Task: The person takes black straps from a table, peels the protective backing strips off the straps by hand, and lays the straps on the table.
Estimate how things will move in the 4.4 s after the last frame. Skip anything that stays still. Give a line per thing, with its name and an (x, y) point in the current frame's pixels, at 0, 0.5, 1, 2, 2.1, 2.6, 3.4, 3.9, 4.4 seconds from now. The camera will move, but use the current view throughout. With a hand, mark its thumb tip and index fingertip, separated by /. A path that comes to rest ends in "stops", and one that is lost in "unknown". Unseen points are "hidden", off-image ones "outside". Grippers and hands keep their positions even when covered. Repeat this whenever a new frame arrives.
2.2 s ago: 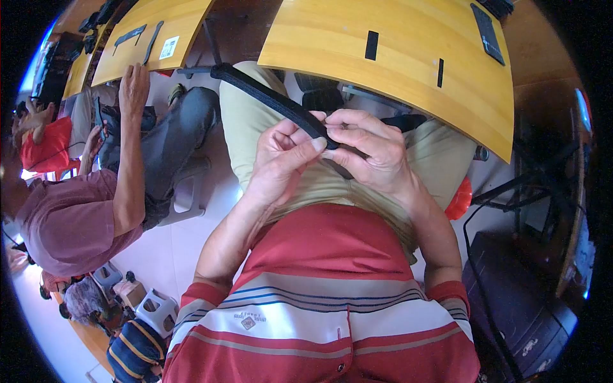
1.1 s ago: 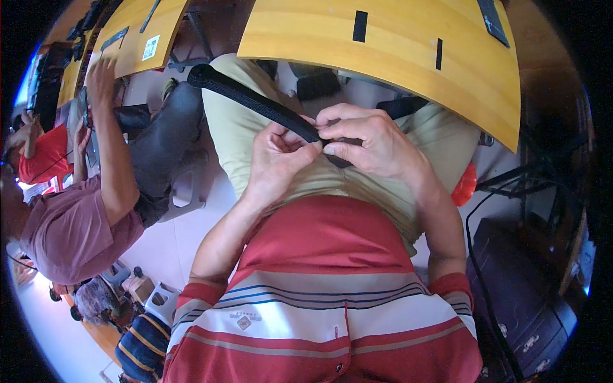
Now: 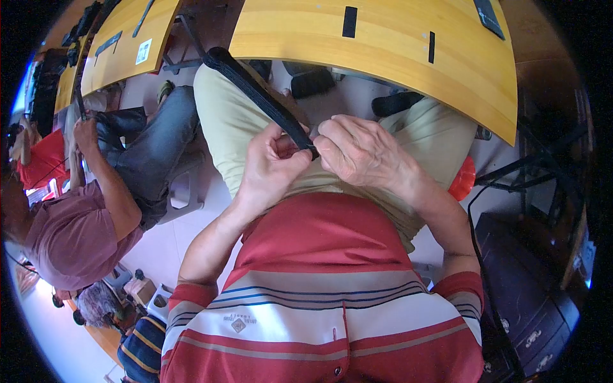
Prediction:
stack of black straps: (265, 101) (263, 110) (285, 112) (269, 131) (266, 123) (265, 113) (259, 96) (235, 86) (236, 88)
thin black strap: hidden hidden (305, 155) hidden hidden outside outside outside hidden
left hand: (308, 153)/(308, 134) (303, 157)/(304, 139) (306, 169)/(313, 159) (265, 194)/(269, 188) (263, 188)/(266, 182) (262, 171)/(267, 167) (245, 132)/(271, 142) (258, 121)/(275, 114) (274, 118)/(282, 96)

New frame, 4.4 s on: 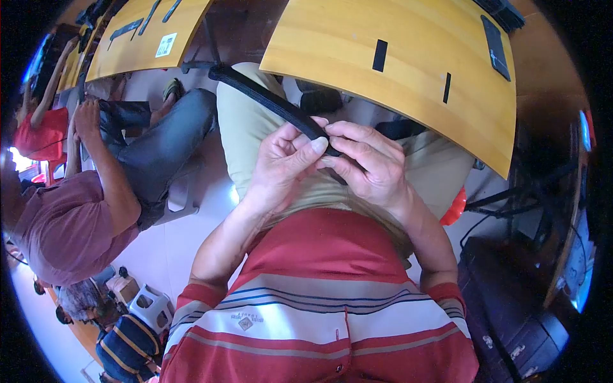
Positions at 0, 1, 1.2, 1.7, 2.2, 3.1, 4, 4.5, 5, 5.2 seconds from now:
stack of black straps: (283, 107) (300, 119) (300, 118) (296, 118) (302, 120) (301, 121) (310, 129) (332, 129) (342, 146) (314, 152)
thin black strap: hidden hidden hidden hidden hidden hidden hidden (349, 185) (423, 36) (513, 12)
left hand: (318, 143)/(324, 123) (327, 159)/(333, 136) (329, 159)/(333, 136) (329, 161)/(332, 139) (338, 160)/(335, 137) (334, 170)/(338, 151) (323, 178)/(335, 163) (323, 198)/(329, 194) (308, 217)/(315, 211) (294, 221)/(298, 214)
right hand: (330, 160)/(338, 142) (335, 173)/(346, 153) (335, 174)/(346, 154) (338, 172)/(344, 154) (348, 167)/(343, 154) (346, 172)/(351, 167) (341, 170)/(344, 161) (352, 158)/(352, 154) outside (510, 0)/outside

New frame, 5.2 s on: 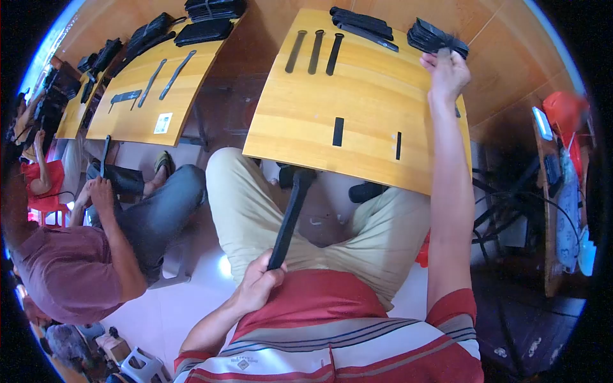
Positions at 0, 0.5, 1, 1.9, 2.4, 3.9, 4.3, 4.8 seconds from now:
stack of black straps: (290, 220) (283, 212) (286, 207) (282, 193) (267, 190) (285, 208) stops
thin black strap: (443, 56) (388, 62) (360, 64) (352, 57) (353, 64) stops
left hand: (280, 276)/(283, 271) (276, 262)/(279, 257) (279, 255)/(283, 249) (275, 226)/(293, 230) (290, 210)/(296, 202) (306, 230)/(307, 211) (305, 230)/(307, 212) (310, 229)/(311, 209)
right hand: (438, 45)/(431, 48) (400, 60)/(401, 54) (360, 87)/(362, 84) (353, 83)/(355, 74) (308, 229)/(310, 207) (318, 235)/(320, 224) (319, 235)/(322, 224) (324, 233)/(326, 224)

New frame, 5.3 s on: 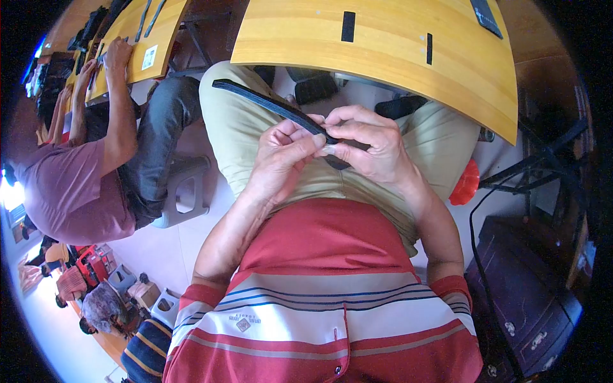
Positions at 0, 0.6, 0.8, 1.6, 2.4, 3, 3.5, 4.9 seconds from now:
stack of black straps: (284, 110) (286, 111) (287, 111) (278, 109) (278, 107) (265, 112) (284, 124) (305, 84)
left hand: (314, 137)/(317, 122) (316, 139)/(322, 120) (316, 138)/(323, 120) (317, 137)/(318, 117) (322, 147)/(323, 135) (309, 154)/(314, 140) (298, 188)/(307, 183) (289, 163)/(309, 156)
right hand: (332, 149)/(331, 131) (336, 147)/(333, 131) (335, 146)/(333, 131) (331, 145)/(332, 132) (331, 146)/(338, 144) (321, 152)/(322, 145) (320, 191)/(326, 185) (314, 146)/(317, 135)

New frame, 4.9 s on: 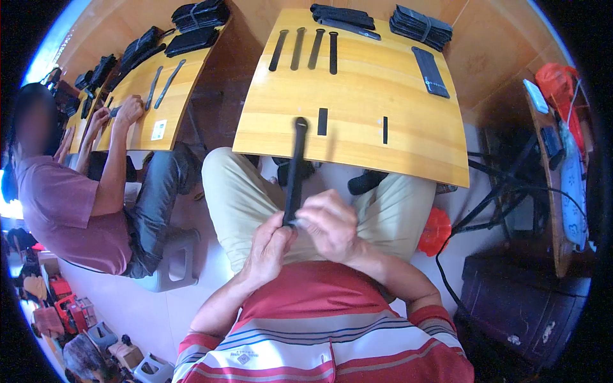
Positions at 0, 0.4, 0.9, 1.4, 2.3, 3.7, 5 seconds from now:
stack of black straps: (295, 174) (285, 216) (275, 208) (278, 202) (277, 187) (288, 187) (293, 185)
thin black strap: (295, 219) (451, 49) (374, 71) (356, 58) (351, 54) hidden hidden
left hand: (285, 231)/(299, 226) (261, 256)/(268, 257) (256, 252)/(266, 253) (261, 244)/(272, 244) (262, 233)/(275, 231) (300, 232)/(311, 217) (305, 229)/(314, 214)
right hand: (303, 218)/(305, 210) (473, 50)/(464, 51) (382, 66)/(384, 62) (359, 81)/(361, 82) (348, 79)/(352, 72) (300, 195)/(291, 183) (307, 194)/(297, 179)

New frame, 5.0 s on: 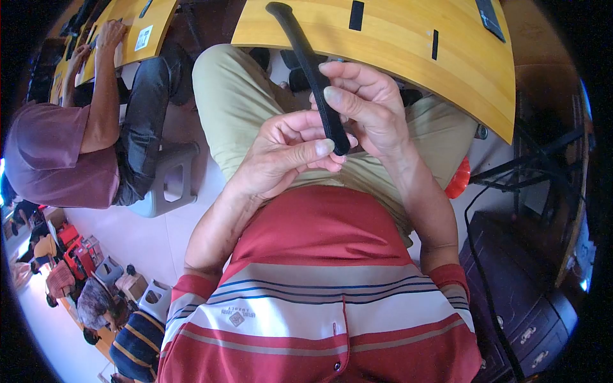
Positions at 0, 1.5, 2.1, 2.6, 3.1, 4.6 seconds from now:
stack of black straps: (314, 77) (277, 84) (278, 89) (279, 90) (278, 93) (287, 93)
left hand: (326, 142)/(341, 122) (319, 131)/(316, 114) (325, 145)/(320, 133) (327, 141)/(319, 131) (326, 143)/(318, 134) (330, 148)/(327, 138)
right hand: (333, 92)/(321, 70) (335, 132)/(327, 117) (340, 135)/(334, 125) (341, 141)/(337, 134) (344, 140)/(336, 133) (346, 150)/(348, 146)

